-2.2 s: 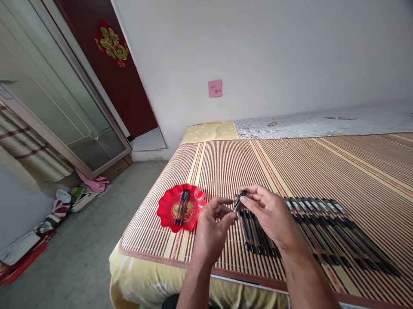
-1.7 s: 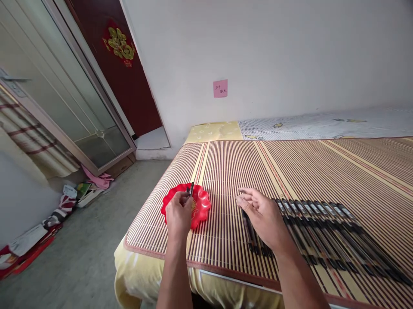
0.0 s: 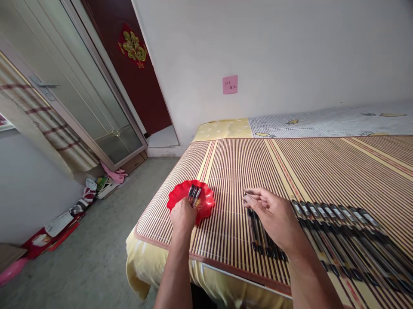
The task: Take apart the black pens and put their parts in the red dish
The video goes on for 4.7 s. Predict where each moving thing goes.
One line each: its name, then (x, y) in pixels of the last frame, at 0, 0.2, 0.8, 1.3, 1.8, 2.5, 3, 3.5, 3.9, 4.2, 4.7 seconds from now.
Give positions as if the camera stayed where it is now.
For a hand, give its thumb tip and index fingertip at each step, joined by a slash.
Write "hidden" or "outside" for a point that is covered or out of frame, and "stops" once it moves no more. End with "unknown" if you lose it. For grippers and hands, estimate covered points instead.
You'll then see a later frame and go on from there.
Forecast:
black pen barrel: (252, 230) (252, 230) (252, 230) (252, 230) (252, 230) (252, 230) (252, 230) (259, 219) (239, 213) (237, 215) (231, 207)
pen refill with silver tip: hidden hidden hidden hidden hidden hidden hidden hidden (233, 212) (234, 218) (236, 220)
left hand: (194, 205)/(191, 207) (192, 206)/(190, 208) (192, 205)/(189, 207) (194, 201)/(188, 200) (192, 204)/(187, 199) (196, 196)/(191, 190) (251, 219)/(243, 204) (249, 223)/(245, 205) (230, 217)/(228, 200) (232, 218)/(227, 218) (229, 206)/(226, 213)
right hand: (246, 195)/(242, 191) (245, 195)/(242, 191) (245, 196)/(242, 191) (245, 196)/(242, 191) (246, 195)/(242, 192) (273, 186)/(264, 184) (293, 181)/(285, 179) (300, 181)/(291, 179) (277, 186)/(270, 187) (255, 205)/(255, 212) (241, 220)/(241, 219)

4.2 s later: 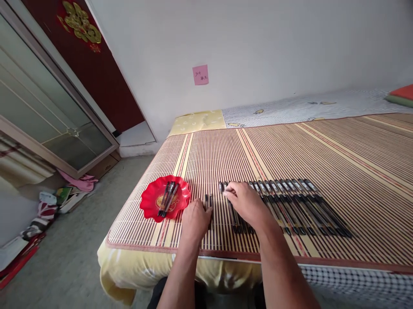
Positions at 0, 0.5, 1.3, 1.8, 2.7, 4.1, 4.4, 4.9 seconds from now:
black pen barrel: (207, 204) (195, 199) (159, 190) (171, 191) (186, 198) (192, 197) (195, 203) (193, 200)
pen refill with silver tip: (210, 207) (212, 209) (204, 197) (207, 185) (233, 177) (219, 181) (221, 182) (223, 181)
left hand: (209, 208)/(204, 209) (203, 198)/(201, 204) (198, 191)/(194, 194) (208, 199)/(205, 201) (204, 192)/(214, 203) (214, 195)/(222, 200) (217, 197)/(227, 201) (219, 198)/(226, 201)
right hand: (226, 192)/(227, 199) (216, 208)/(217, 207) (206, 199)/(208, 205) (206, 184)/(208, 191) (246, 164)/(245, 166) (225, 174)/(217, 172) (221, 177)/(213, 176) (224, 177)/(219, 176)

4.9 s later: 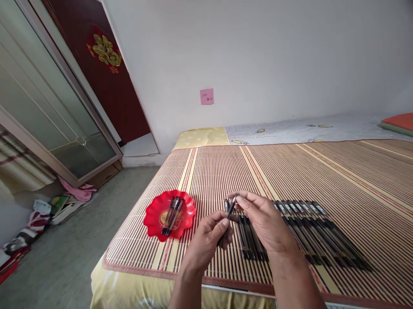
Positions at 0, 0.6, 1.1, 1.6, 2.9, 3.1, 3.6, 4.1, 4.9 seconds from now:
black pen barrel: (226, 222) (228, 227) (228, 229) (228, 228) (205, 212) (205, 211) (206, 213) (216, 221) (218, 221)
clear and black pen cap: (226, 204) (226, 204) (226, 204) (226, 204) (227, 205) (223, 211) (221, 219) (244, 188) (226, 199)
left hand: (232, 218)/(237, 222) (235, 219)/(241, 225) (240, 225)/(235, 226) (235, 228)/(227, 231) (208, 211)/(207, 216) (207, 211)/(206, 217) (211, 217)/(205, 219) (220, 225)/(214, 227) (224, 225)/(217, 226)
right hand: (236, 195)/(229, 195) (233, 197)/(229, 199) (231, 199)/(231, 203) (232, 199)/(231, 203) (233, 212)/(225, 207) (227, 215)/(222, 221) (224, 222)/(219, 220) (243, 189)/(244, 176) (222, 202)/(222, 197)

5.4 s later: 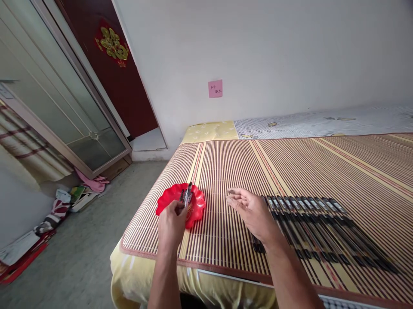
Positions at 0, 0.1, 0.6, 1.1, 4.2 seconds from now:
left hand: (190, 206)/(188, 211) (182, 208)/(181, 212) (183, 214)/(182, 211) (185, 208)/(182, 210) unknown
right hand: (227, 197)/(226, 191) (224, 199)/(223, 195) (231, 197)/(228, 194) (237, 195)/(234, 192) unknown

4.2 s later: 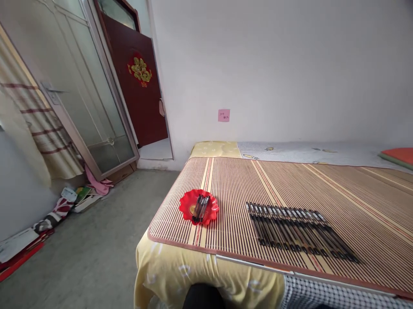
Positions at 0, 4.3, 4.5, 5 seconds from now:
black pen barrel: (254, 228) (233, 223) (231, 220) (228, 222)

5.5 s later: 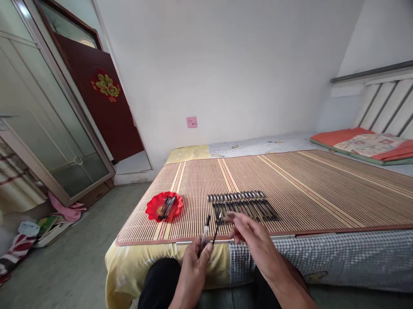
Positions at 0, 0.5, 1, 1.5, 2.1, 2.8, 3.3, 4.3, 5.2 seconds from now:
black pen barrel: (205, 233) (220, 246) (226, 255) (224, 262) (226, 257) (231, 255) (231, 253) (235, 253) hidden
pen refill with silver tip: (217, 229) (241, 235) (265, 223) (263, 222) (234, 229) (237, 229) (235, 228) (239, 231) hidden
left hand: (213, 242)/(214, 247) (217, 249)/(227, 264) (223, 256)/(233, 268) (228, 263)/(232, 262) (223, 253)/(240, 267) (226, 259)/(242, 275) (227, 256)/(241, 272) (234, 259)/(244, 269) unknown
right hand: (234, 216)/(226, 216) (257, 213)/(252, 212) (284, 210)/(278, 210) (275, 199)/(268, 197) (234, 227)/(223, 226) (237, 225)/(230, 227) (238, 223)/(227, 222) (238, 228)/(232, 229) (218, 276)/(228, 288)

